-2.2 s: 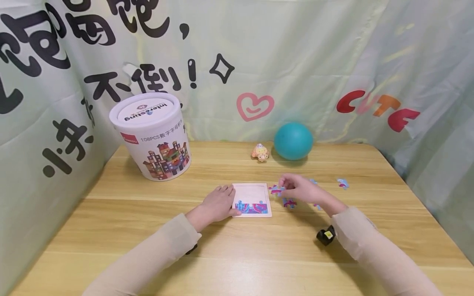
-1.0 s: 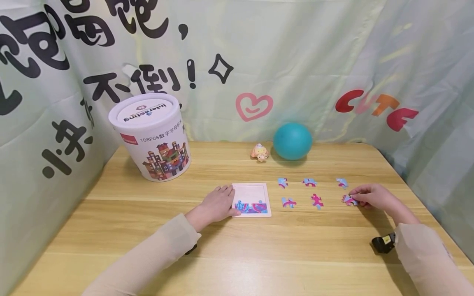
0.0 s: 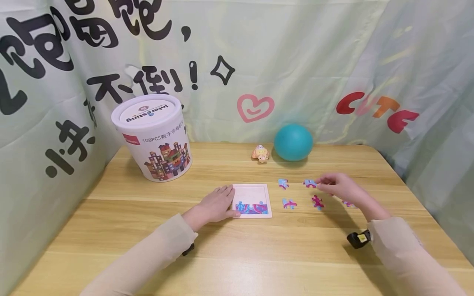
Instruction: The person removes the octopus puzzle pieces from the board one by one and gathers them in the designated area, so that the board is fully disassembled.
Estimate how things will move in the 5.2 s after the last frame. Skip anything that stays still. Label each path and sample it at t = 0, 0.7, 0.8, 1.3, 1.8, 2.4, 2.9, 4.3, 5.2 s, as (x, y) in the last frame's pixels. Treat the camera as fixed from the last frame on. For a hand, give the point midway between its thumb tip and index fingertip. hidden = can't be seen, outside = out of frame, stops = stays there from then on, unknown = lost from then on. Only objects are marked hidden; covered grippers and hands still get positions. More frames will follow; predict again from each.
blue and purple corner puzzle piece: (241, 209) (241, 209) (241, 209) (241, 208) (241, 208) (241, 207) (243, 205) (296, 232) (296, 233)
right hand: (321, 186) (261, 202) (256, 204) (246, 207) (246, 207) (246, 204) (249, 202) (301, 227) (300, 227)

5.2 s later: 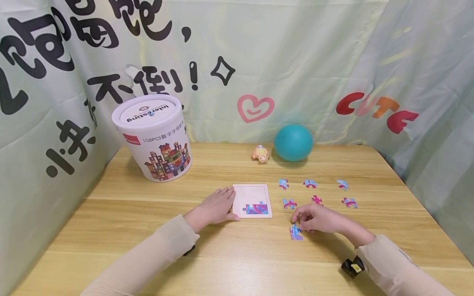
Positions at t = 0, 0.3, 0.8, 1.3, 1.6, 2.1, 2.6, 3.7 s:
blue and magenta edge puzzle piece: (251, 209) (251, 209) (251, 209) (251, 209) (251, 209) (251, 209) (252, 208) (312, 219)
right hand: (300, 227) (292, 220) (267, 208) (258, 209) (259, 210) (259, 208) (262, 206) (320, 216)

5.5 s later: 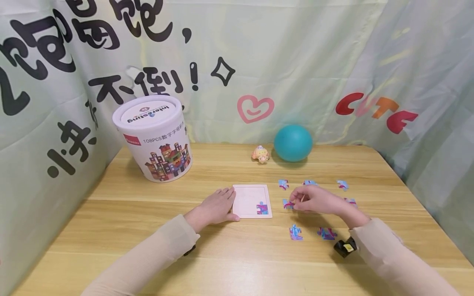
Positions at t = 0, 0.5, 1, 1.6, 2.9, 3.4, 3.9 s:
purple and teal corner puzzle piece: (262, 209) (262, 209) (262, 209) (262, 208) (293, 206) (336, 214) (363, 228)
right hand: (298, 207) (274, 206) (268, 207) (269, 204) (301, 201) (343, 208) (370, 222)

